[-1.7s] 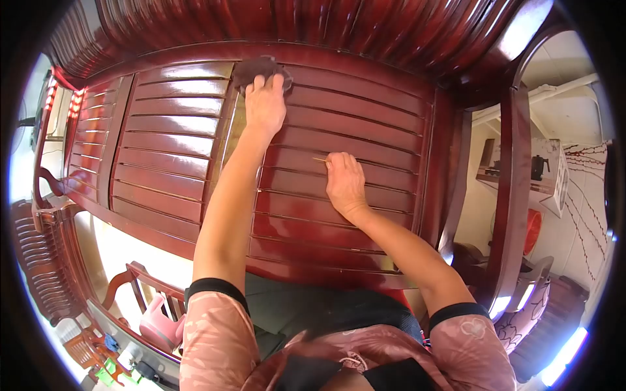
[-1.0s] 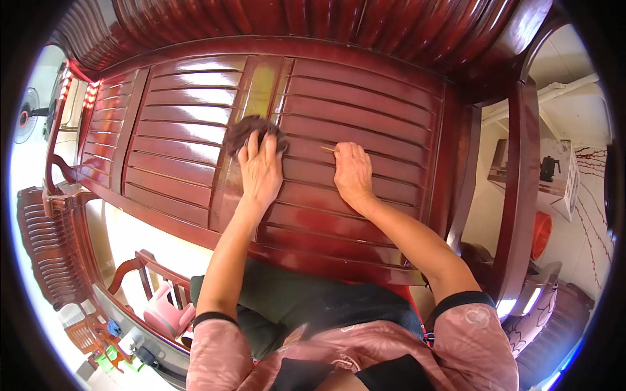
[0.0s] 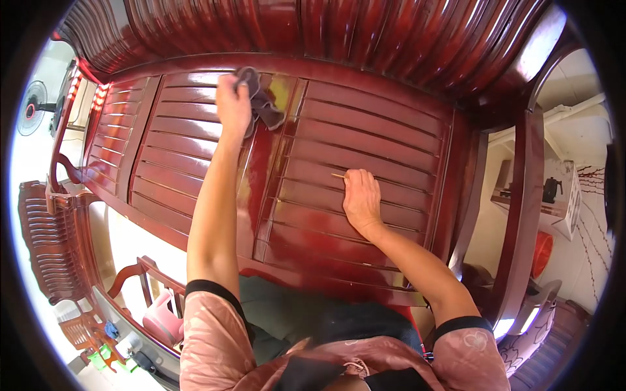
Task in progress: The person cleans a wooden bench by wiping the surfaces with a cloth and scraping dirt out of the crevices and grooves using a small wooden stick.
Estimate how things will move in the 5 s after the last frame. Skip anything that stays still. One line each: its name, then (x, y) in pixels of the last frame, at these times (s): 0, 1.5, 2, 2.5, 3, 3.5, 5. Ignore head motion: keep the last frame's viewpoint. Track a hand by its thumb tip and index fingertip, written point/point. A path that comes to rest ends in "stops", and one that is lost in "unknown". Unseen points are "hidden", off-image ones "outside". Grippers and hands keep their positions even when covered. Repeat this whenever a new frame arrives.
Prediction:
dark brown cloth: (260, 102) (248, 232) (318, 166) (317, 165) (317, 165) (317, 165) (319, 98)
small wooden stick: (338, 176) (340, 175) (339, 178) (337, 178) (333, 177) (300, 179) hidden
left hand: (244, 83)/(236, 80) (230, 222)/(229, 219) (257, 217)/(244, 211) (238, 201)/(215, 196) stops
right hand: (348, 181)/(349, 178) (348, 181)/(350, 179) (347, 181)/(350, 177) (349, 182)/(350, 178) (340, 181)/(346, 177) (307, 179)/(311, 177) (334, 58)/(334, 53)

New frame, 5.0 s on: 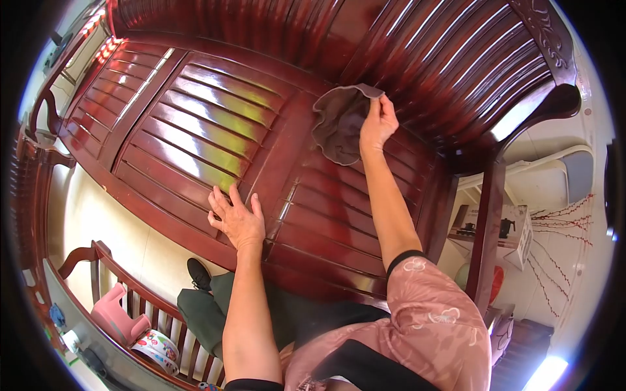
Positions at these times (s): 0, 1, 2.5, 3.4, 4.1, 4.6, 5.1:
small wooden stick: hidden (341, 86) (350, 98) hidden (340, 87) (342, 86) (344, 95)
right hand: (375, 96)/(375, 92) (341, 89)/(344, 90) (353, 99)/(355, 101) (340, 88)/(342, 91) (341, 89)/(343, 90) (342, 88)/(344, 88) (347, 98)/(349, 98)

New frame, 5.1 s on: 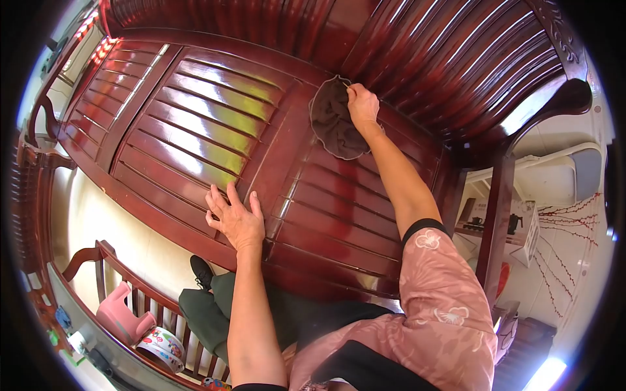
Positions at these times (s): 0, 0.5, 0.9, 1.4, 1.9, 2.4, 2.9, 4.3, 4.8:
right hand: (349, 88)/(351, 89) (344, 81)/(345, 84) (345, 80)/(344, 81) (341, 77)/(342, 79) (344, 93)/(346, 92) (359, 89)/(361, 92) (356, 92)/(356, 93) (356, 84)/(356, 87) (349, 101)/(350, 102)

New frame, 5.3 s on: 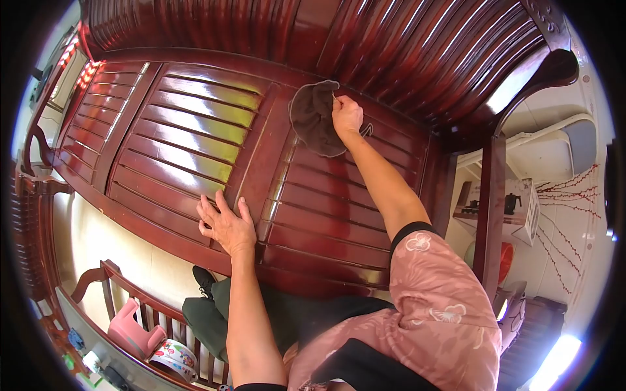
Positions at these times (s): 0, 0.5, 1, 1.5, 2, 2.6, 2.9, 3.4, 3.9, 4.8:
dark brown cloth: (318, 118) (322, 123) (322, 123) (322, 123) (319, 125) (315, 131) (315, 132) (325, 123) stops
small wooden stick: (335, 96) (351, 126) (343, 138) (342, 127) hidden hidden hidden hidden hidden hidden
right hand: (336, 101)/(338, 102) (354, 129)/(354, 131) (343, 142)/(351, 123) (344, 131)/(344, 127) (329, 115)/(327, 114) (342, 136)/(342, 122) (345, 128)/(344, 120) (357, 98)/(356, 100) (350, 89)/(350, 95) (344, 88)/(344, 94)

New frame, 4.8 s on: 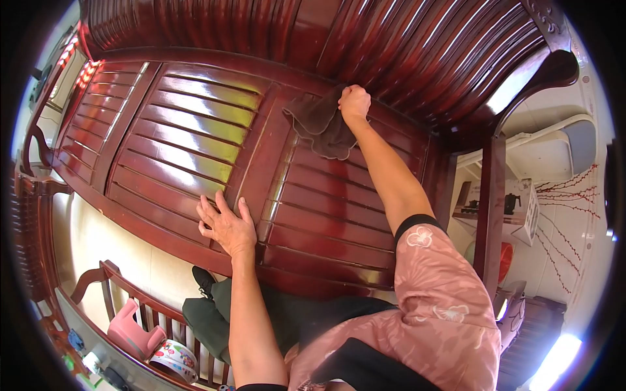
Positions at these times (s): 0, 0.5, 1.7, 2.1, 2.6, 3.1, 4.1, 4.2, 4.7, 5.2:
right hand: (344, 88)/(344, 94) (351, 89)/(353, 94) (351, 90)/(354, 95) (356, 89)/(359, 95) (366, 103)/(363, 109) (368, 97)/(370, 102) (372, 110)/(370, 114) (374, 101)/(371, 104) (373, 107)/(373, 111) (369, 99)/(365, 105)

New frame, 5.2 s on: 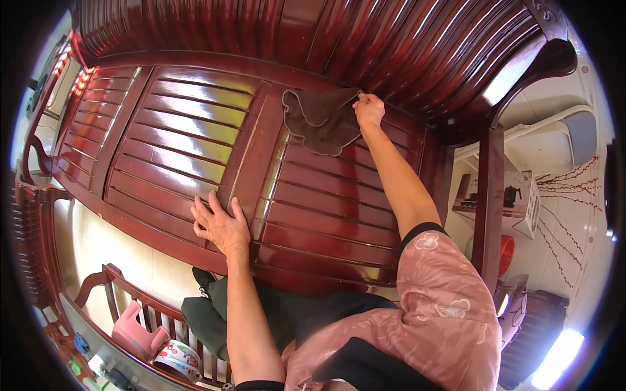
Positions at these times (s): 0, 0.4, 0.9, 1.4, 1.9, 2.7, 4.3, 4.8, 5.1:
small wooden stick: hidden hidden hidden hidden (375, 120) (366, 128) (354, 140) stops
right hand: (361, 94)/(357, 99) (363, 94)/(364, 98) (363, 94)/(364, 98) (363, 92)/(362, 98) (377, 122)/(375, 127) (371, 130)/(368, 131) (359, 140)/(356, 140) (359, 137)/(360, 134) (357, 137)/(355, 136)

